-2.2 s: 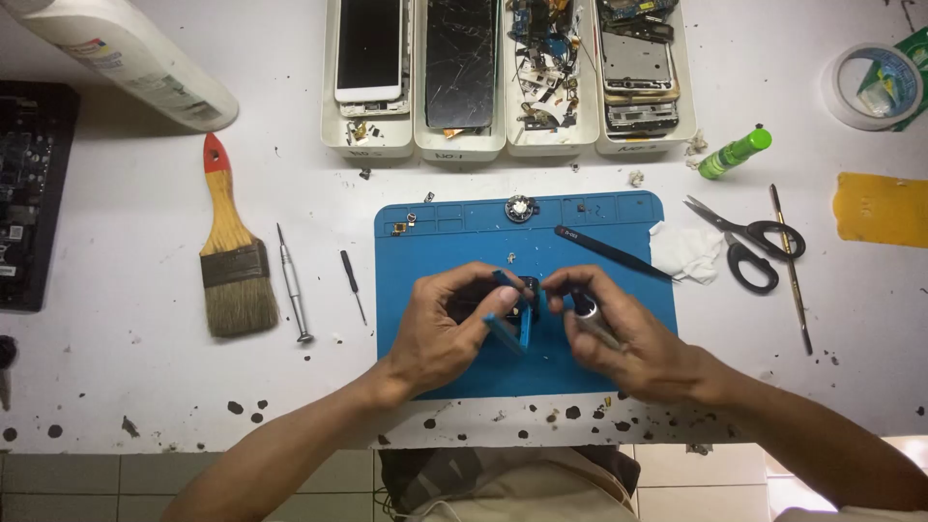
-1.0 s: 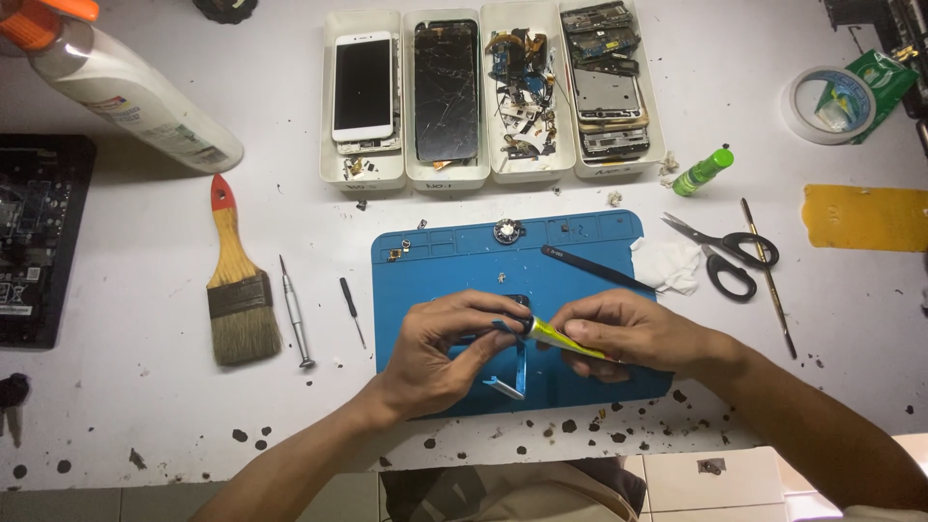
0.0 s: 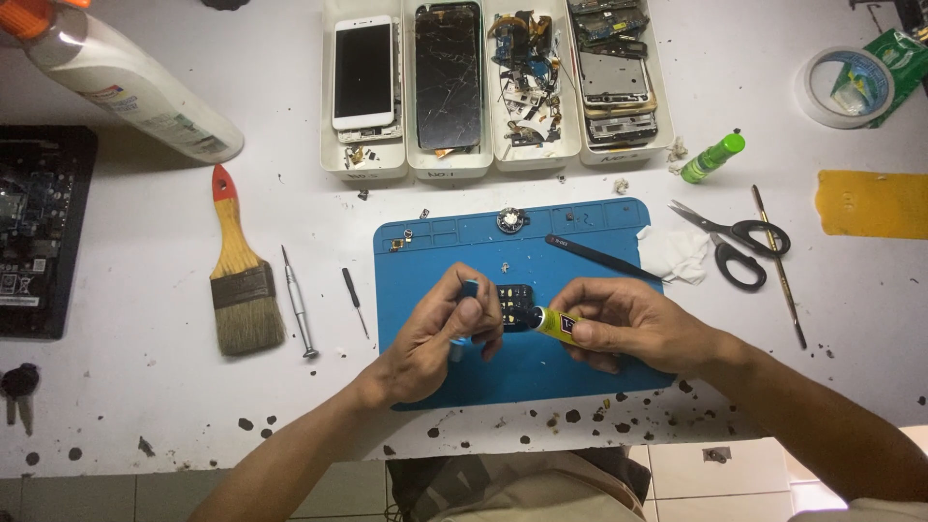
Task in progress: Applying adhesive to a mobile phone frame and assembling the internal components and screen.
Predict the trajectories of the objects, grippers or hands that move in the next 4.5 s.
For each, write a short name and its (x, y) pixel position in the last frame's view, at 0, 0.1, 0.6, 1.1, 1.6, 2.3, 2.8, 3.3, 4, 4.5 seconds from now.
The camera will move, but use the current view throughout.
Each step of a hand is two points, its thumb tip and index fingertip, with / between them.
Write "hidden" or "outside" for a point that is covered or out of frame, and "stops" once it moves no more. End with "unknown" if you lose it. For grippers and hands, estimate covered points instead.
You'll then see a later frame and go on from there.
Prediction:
yellow glue tube: (571, 331) (571, 331) (559, 343) (568, 307) (632, 265) (566, 273) (553, 277) (551, 285) (551, 282) (558, 274)
blue plastic phone frame: (463, 322) (461, 324) (499, 347) (497, 337) (464, 325) (501, 334) stops
left hand: (473, 300)/(492, 307) (475, 301)/(490, 310) (507, 321)/(513, 324) (497, 292)/(504, 344) (477, 279)/(471, 342) (483, 306)/(509, 346) (481, 308)/(516, 342) stops
right hand: (574, 328)/(550, 324) (573, 327)/(548, 325) (567, 340)/(538, 344) (577, 315)/(571, 297) (618, 265)/(597, 259) (540, 269)/(520, 259) (527, 278)/(506, 265) (522, 284)/(504, 270) (527, 283)/(505, 268) (539, 267)/(512, 260)

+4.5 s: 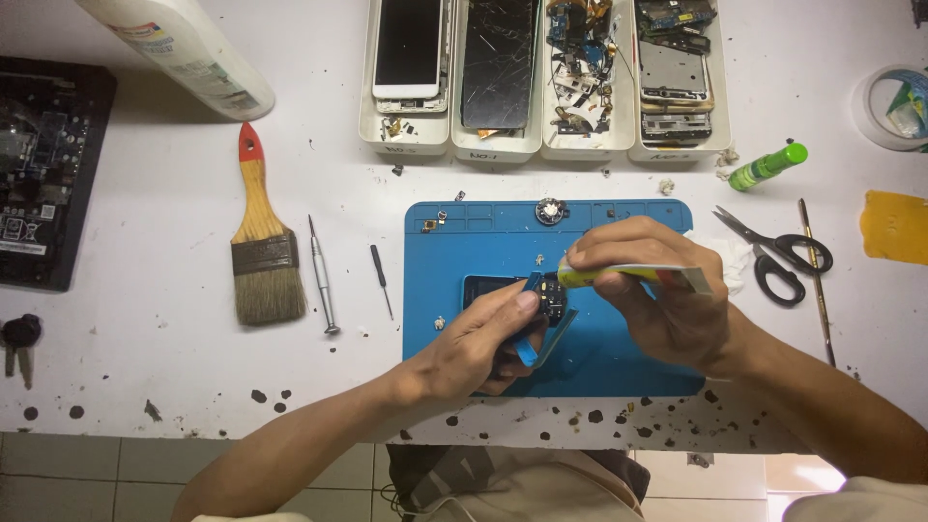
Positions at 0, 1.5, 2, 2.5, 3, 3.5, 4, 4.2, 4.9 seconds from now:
yellow glue tube: (626, 276) (622, 250) (624, 258) (626, 270) (631, 270) (628, 274) (630, 273) (625, 275) (626, 282)
left hand: (525, 296)/(559, 335) (524, 296)/(545, 344) (523, 297)/(545, 345) (523, 294)/(537, 347) (534, 300)/(517, 345) stops
right hand: (607, 266)/(575, 256) (604, 251)/(577, 254) (602, 265)/(576, 264) (603, 278)/(578, 273) (614, 287)/(588, 271) (606, 291)/(580, 277) (609, 289)/(583, 273) (603, 290)/(577, 277) (603, 300)/(574, 283)

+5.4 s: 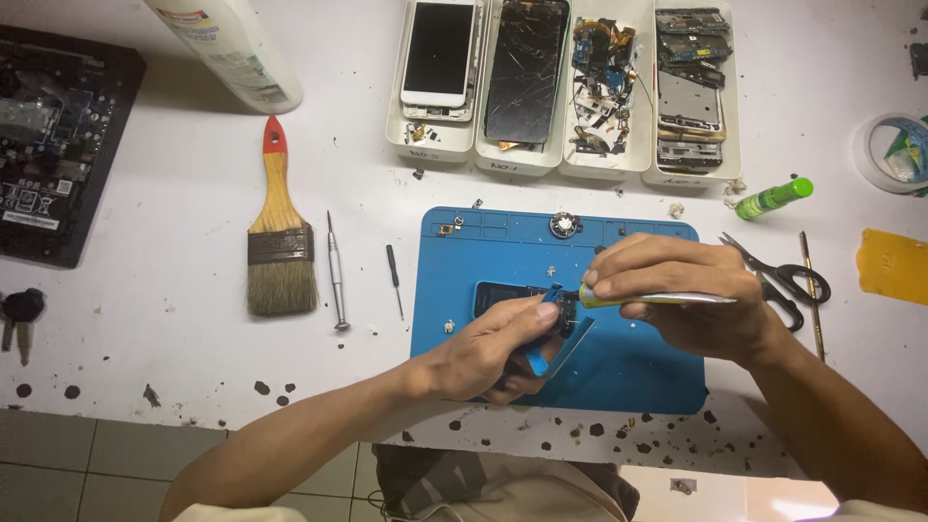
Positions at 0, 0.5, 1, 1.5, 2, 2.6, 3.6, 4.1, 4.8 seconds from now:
yellow glue tube: (651, 299) (656, 273) (650, 288) (650, 293) (653, 288) (684, 248) (627, 356) (615, 345) (620, 340)
blue plastic phone frame: (555, 336) (556, 335) (551, 336) (551, 334) (554, 339) (547, 322) (545, 292) stops
left hand: (556, 306)/(544, 354) (557, 305)/(542, 355) (550, 309)/(545, 346) (550, 308)/(545, 345) (553, 312)/(545, 346) (545, 300)/(539, 329) (537, 292)/(512, 301) stops
right hand: (627, 314)/(596, 292) (630, 289)/(609, 268) (624, 303)/(604, 280) (622, 304)/(603, 284) (622, 300)/(606, 275) (662, 256)/(637, 236) (600, 342)/(593, 328) (595, 331)/(584, 317) (595, 328)/(583, 311)

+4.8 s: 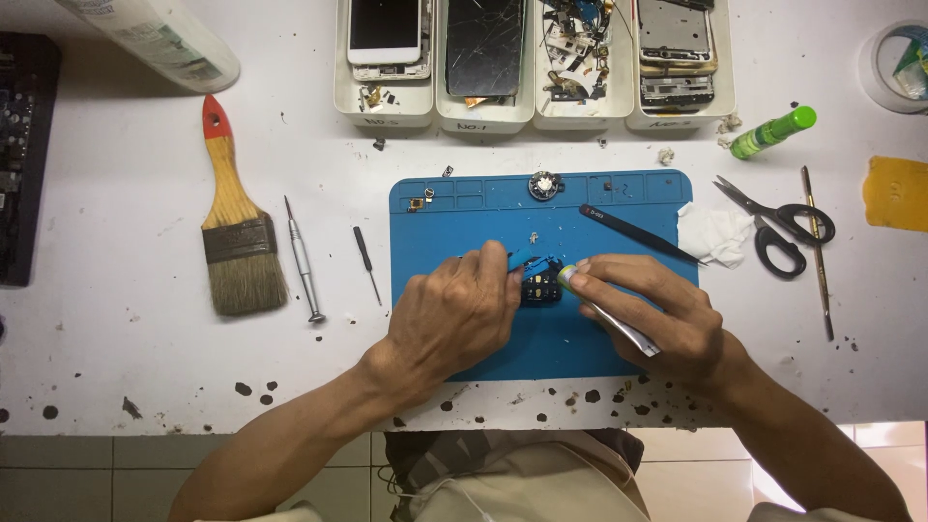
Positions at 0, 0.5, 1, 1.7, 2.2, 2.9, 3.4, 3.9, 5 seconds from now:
yellow glue tube: (606, 310) (611, 309) (697, 232) (670, 272) (656, 290) (658, 289) (658, 287) (658, 288) (670, 324)
blue plastic phone frame: (525, 265) (526, 265) (528, 275) (542, 319) (542, 315) (543, 316) (543, 317) (543, 316) (544, 336)
left hand: (521, 270)/(497, 279) (524, 271)/(496, 281) (517, 274)/(498, 282) (541, 319)/(525, 320) (537, 318)/(521, 315) (540, 321)/(522, 318) (534, 318)/(515, 320) (535, 318)/(516, 317) (525, 331)/(507, 333)
right hand: (579, 298)/(564, 283) (588, 298)/(575, 283) (688, 233)/(660, 219) (648, 269)/(617, 259) (628, 287)/(602, 273) (632, 284)/(608, 271) (632, 283)/(608, 273) (632, 286)/(606, 275) (649, 321)/(611, 309)

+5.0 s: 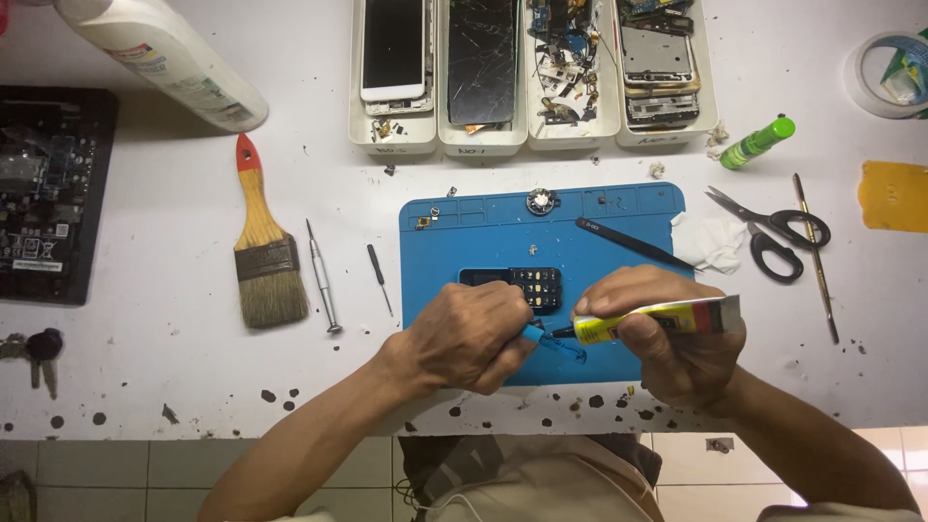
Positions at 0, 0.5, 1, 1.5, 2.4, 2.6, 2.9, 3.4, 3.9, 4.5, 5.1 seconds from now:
yellow glue tube: (651, 320) (645, 316) (649, 320) (650, 314) (637, 341) (636, 342) (634, 342) (689, 286) (662, 283) (649, 288) (652, 288)
blue plastic phone frame: (542, 339) (541, 335) (543, 337) (543, 338) (534, 338) (534, 338) (533, 334) (511, 322) (512, 302) stops
left hand: (524, 334)/(507, 337) (527, 334)/(507, 336) (526, 333)/(508, 336) (528, 337)/(510, 337) (524, 335)/(512, 335) (524, 335)/(512, 332) (525, 334)/(511, 334) (497, 323)/(499, 315) (498, 301)/(486, 305) (495, 303)/(483, 311) (497, 304)/(482, 312)
right hand: (630, 317)/(598, 309) (625, 315)/(594, 304) (629, 319)/(598, 307) (630, 313)/(599, 302) (614, 351)/(586, 324) (615, 350)/(585, 325) (610, 350)/(582, 327) (684, 284)/(644, 275) (640, 279)/(617, 282) (630, 285)/(604, 288) (633, 284)/(607, 288)

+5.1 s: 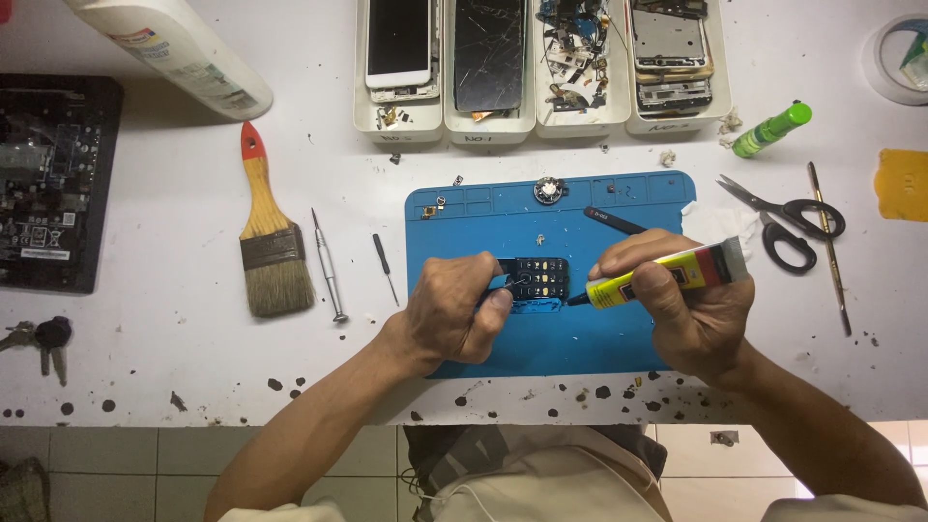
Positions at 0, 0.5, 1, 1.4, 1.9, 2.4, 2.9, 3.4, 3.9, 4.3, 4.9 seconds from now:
yellow glue tube: (661, 276) (659, 279) (658, 283) (659, 279) (661, 277) (660, 275) (660, 272) (659, 275) (656, 276) (668, 297) (660, 301)
right hand: (641, 272)/(614, 276) (640, 272)/(611, 275) (636, 279)/(609, 279) (638, 275)/(610, 275) (641, 272)/(615, 273) (641, 272)/(614, 273) (642, 268)/(614, 269) (636, 269)/(613, 270) (636, 271)/(613, 271) (654, 299)/(616, 282) (641, 302)/(606, 290)

